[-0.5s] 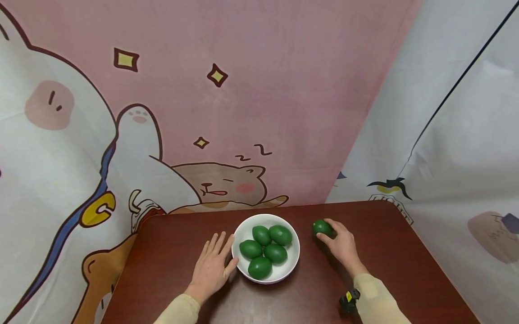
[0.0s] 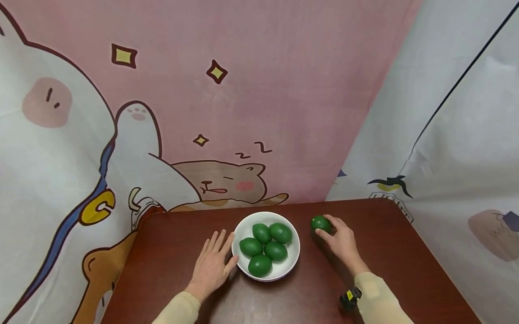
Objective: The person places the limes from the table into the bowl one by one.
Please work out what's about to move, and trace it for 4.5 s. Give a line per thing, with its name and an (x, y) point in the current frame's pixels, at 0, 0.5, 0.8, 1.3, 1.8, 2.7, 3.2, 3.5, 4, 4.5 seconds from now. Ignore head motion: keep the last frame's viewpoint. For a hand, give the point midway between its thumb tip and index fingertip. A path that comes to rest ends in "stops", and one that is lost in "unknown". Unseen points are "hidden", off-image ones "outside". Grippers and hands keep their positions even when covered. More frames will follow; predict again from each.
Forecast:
green lime: (320, 224) (317, 224) (316, 224) (311, 224) (306, 226) (296, 234) (290, 241) (287, 245) (283, 251) (280, 256)
right hand: (327, 223) (323, 222) (322, 222) (318, 223) (313, 226) (302, 234) (296, 241) (293, 244) (287, 250) (284, 255)

